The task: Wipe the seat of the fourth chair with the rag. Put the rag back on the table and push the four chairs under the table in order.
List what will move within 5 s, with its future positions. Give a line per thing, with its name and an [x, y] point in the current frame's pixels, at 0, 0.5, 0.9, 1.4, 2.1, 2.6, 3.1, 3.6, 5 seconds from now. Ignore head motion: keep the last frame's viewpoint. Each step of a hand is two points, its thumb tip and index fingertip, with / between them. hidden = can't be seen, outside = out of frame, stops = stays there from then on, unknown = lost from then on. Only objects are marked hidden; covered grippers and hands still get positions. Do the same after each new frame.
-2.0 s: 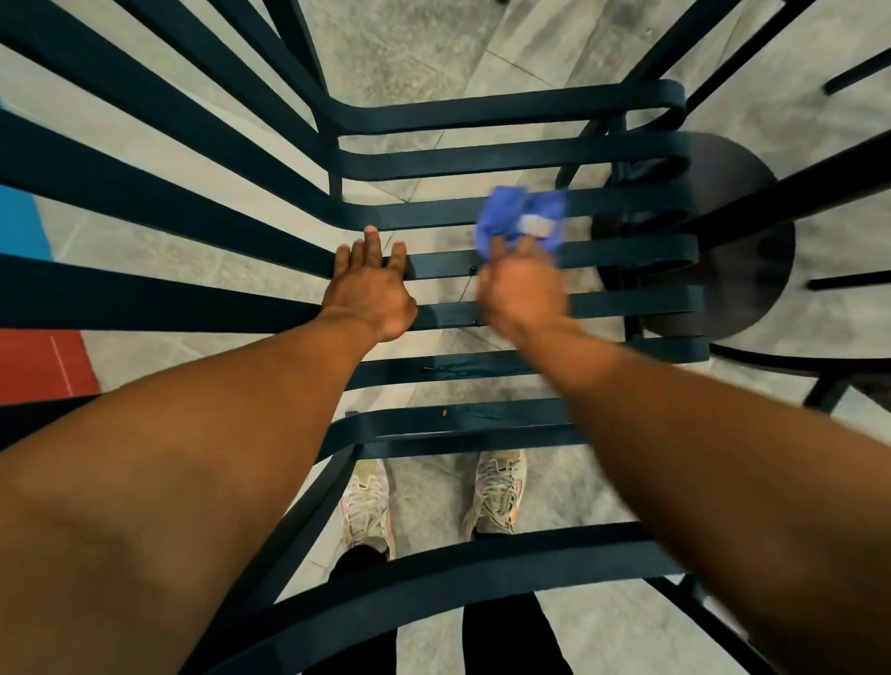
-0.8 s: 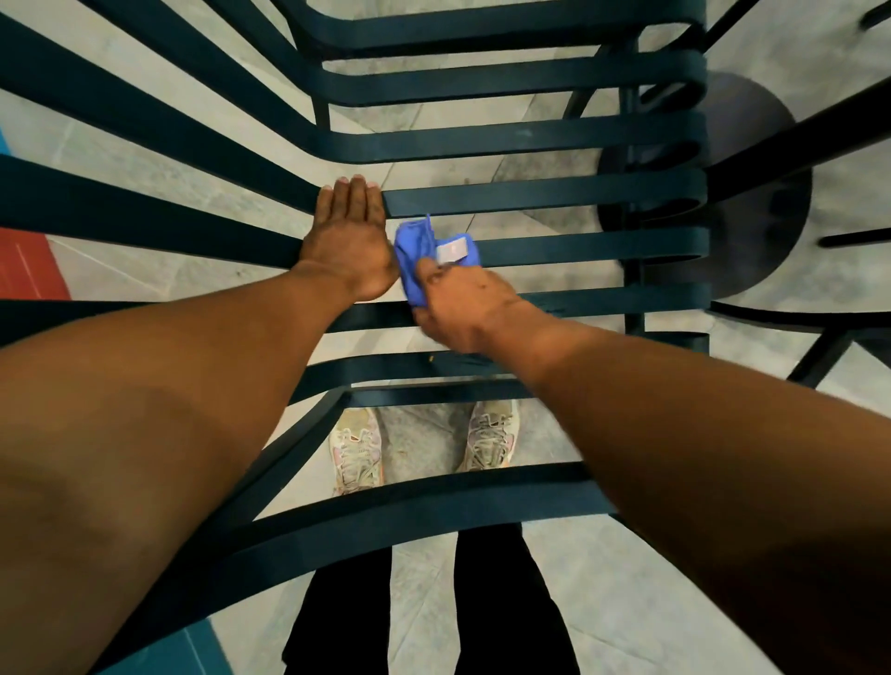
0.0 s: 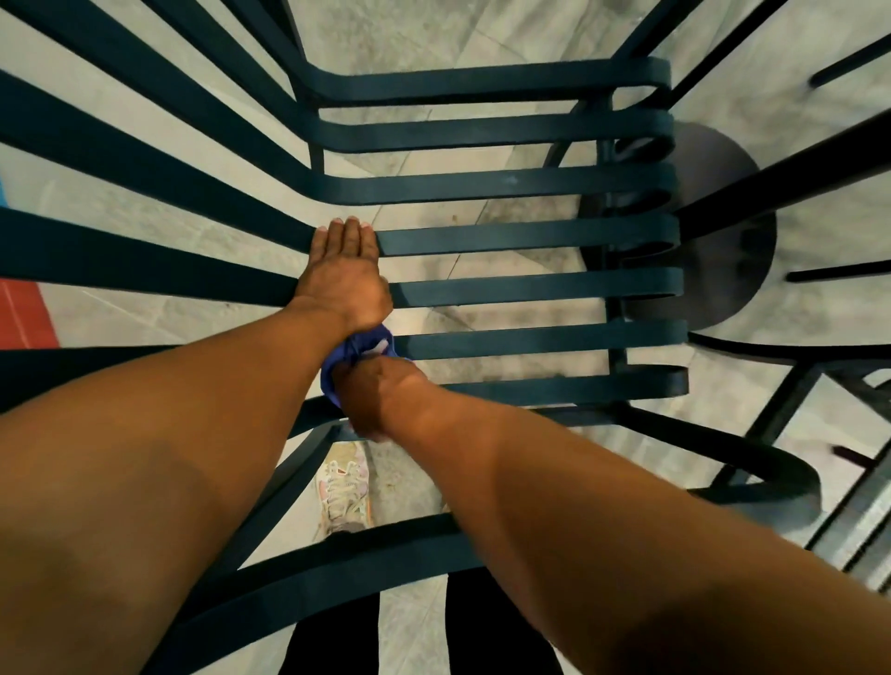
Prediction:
blue rag: [356, 358] [478, 362] [480, 332] [650, 294] outside outside outside outside outside
dark teal slatted armchair: [466, 250] [466, 250] [466, 250] [466, 250] [466, 250] [466, 250] [466, 250] [466, 250] [397, 188]
left hand: [379, 276]/[362, 218] [492, 416]/[508, 314] [502, 338]/[514, 320] [884, 299]/outside outside outside outside [480, 282]/[535, 255] unknown
right hand: [363, 408]/[352, 368] [493, 389]/[492, 329] [585, 364]/[556, 311] outside unknown

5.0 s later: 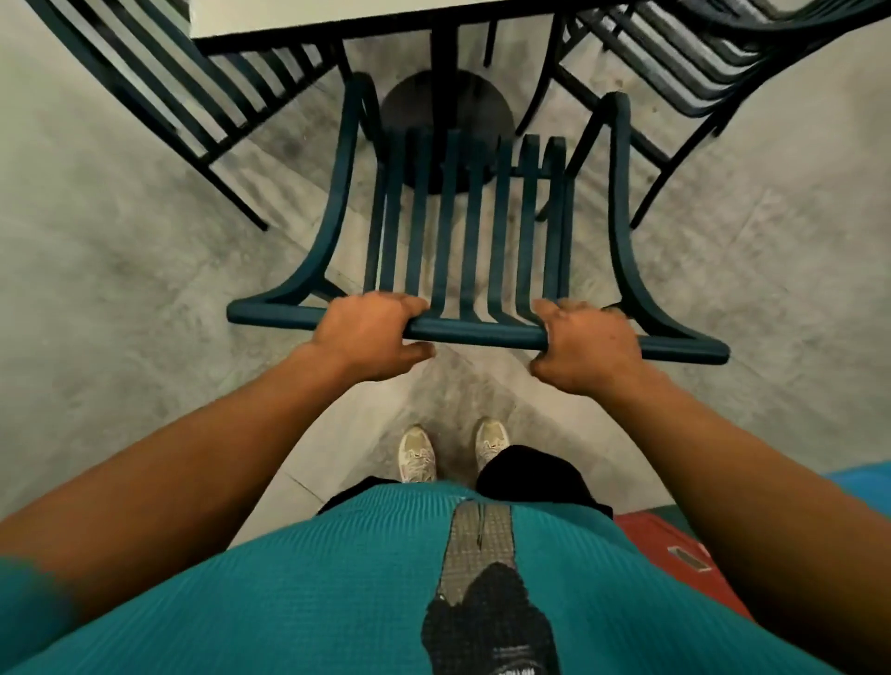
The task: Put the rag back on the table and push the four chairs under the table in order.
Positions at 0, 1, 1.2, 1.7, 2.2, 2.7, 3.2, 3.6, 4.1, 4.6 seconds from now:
dark teal slatted armchair: [471, 244] [461, 196] [459, 179] [460, 152] [457, 153] [473, 167] stops
left hand: [437, 346]/[424, 309] [449, 257]/[427, 243] [450, 232]/[425, 219] [451, 195]/[425, 182] [450, 191]/[427, 180] [531, 292]/[551, 254] [748, 260]/[718, 250] outside/[849, 186] outside outside
right hand: [526, 357]/[531, 317] [563, 245]/[554, 241] [560, 220]/[551, 213] [562, 176]/[557, 167] [561, 175]/[561, 165] [617, 265]/[654, 217] [776, 280]/[772, 288] outside outside outside

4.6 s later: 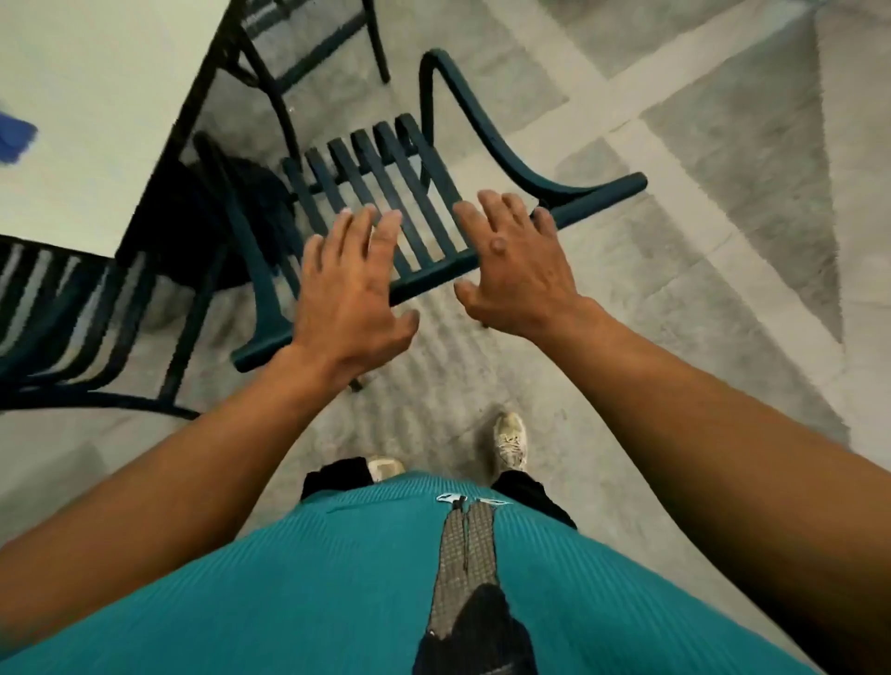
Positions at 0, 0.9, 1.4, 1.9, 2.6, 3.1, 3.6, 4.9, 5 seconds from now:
dark teal slatted armchair: [383, 209] [379, 220] [385, 198] [392, 199] [349, 189] [338, 187] [345, 171] stops
left hand: [412, 307]/[386, 215] [430, 277]/[406, 276] [497, 187]/[468, 190] [560, 133]/[523, 148] [507, 99]/[482, 121] [492, 90]/[468, 114] [545, 28]/[508, 15] outside outside
right hand: [460, 273]/[461, 199] [533, 205]/[525, 198] [563, 111]/[550, 112] [585, 41]/[571, 45] [516, 7]/[504, 11] [496, 2]/[488, 5] [512, 2]/outside outside outside

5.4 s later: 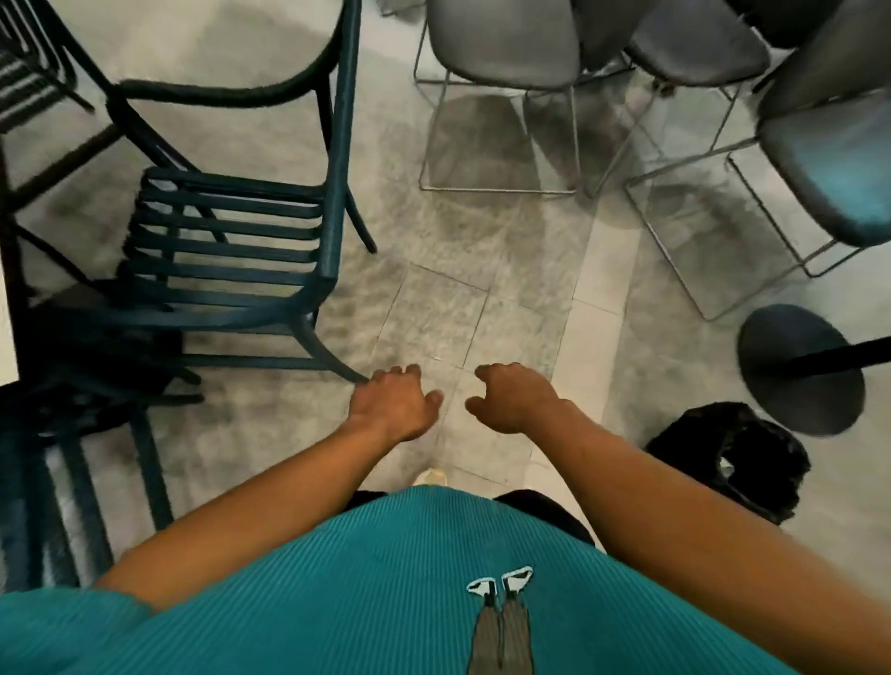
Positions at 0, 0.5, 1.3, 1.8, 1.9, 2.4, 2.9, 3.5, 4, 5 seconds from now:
dark teal slatted armchair: [237, 237] [237, 237] [237, 250] [239, 250] [238, 250] [223, 248] [204, 255] [197, 241] stops
left hand: [441, 379]/[413, 358] [376, 152]/[308, 106] [348, 158]/[336, 181] [341, 114]/[328, 141] [335, 104]/[322, 132] [318, 67]/[309, 100] [289, 56]/[282, 89] [295, 32]/[241, 37] outside/[304, 2] outside
right hand: [466, 388]/[478, 363] [392, 117]/[375, 107] [354, 78]/[344, 82] [331, 45]/[323, 54] [325, 39]/[316, 47] [297, 9]/[287, 19] outside/[252, 11] [264, 5]/outside outside outside

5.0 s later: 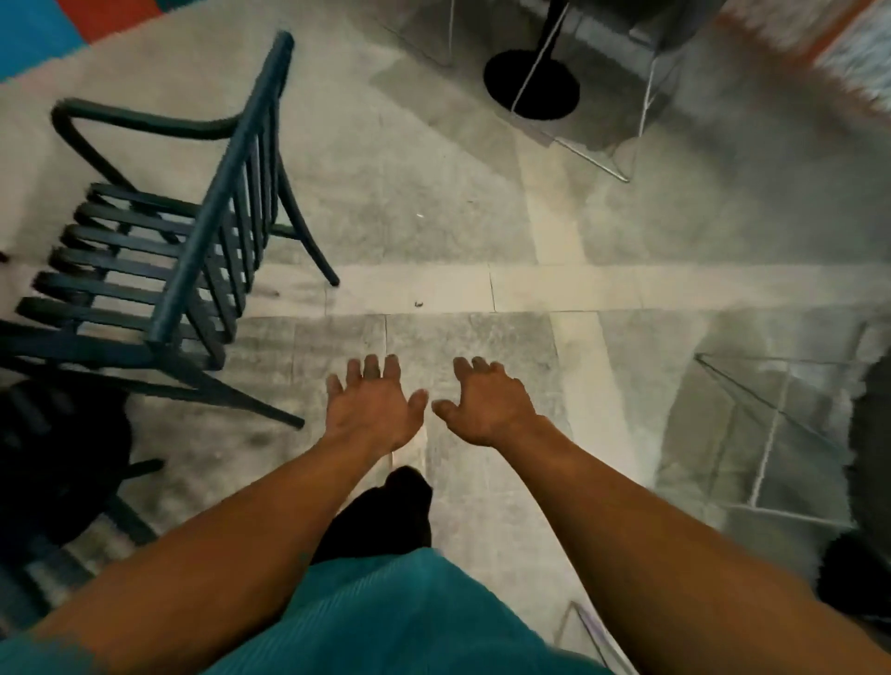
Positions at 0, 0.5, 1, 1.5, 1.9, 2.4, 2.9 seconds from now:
dark teal slatted armchair: [160, 264] [160, 264] [192, 282] [213, 281] [196, 292] [181, 288] [154, 313]
left hand: [419, 379]/[385, 341] [246, 153]/[151, 102] [246, 181]/[225, 240] [302, 126]/[295, 184] [278, 91]/[292, 144] [241, 57]/[261, 109] [212, 88]/[231, 145]
right hand: [432, 391]/[454, 351] [251, 120]/[203, 46] [263, 131]/[263, 137] [286, 77]/[276, 102] [243, 56]/[237, 81] [200, 37]/[193, 54] [163, 54]/[159, 62]

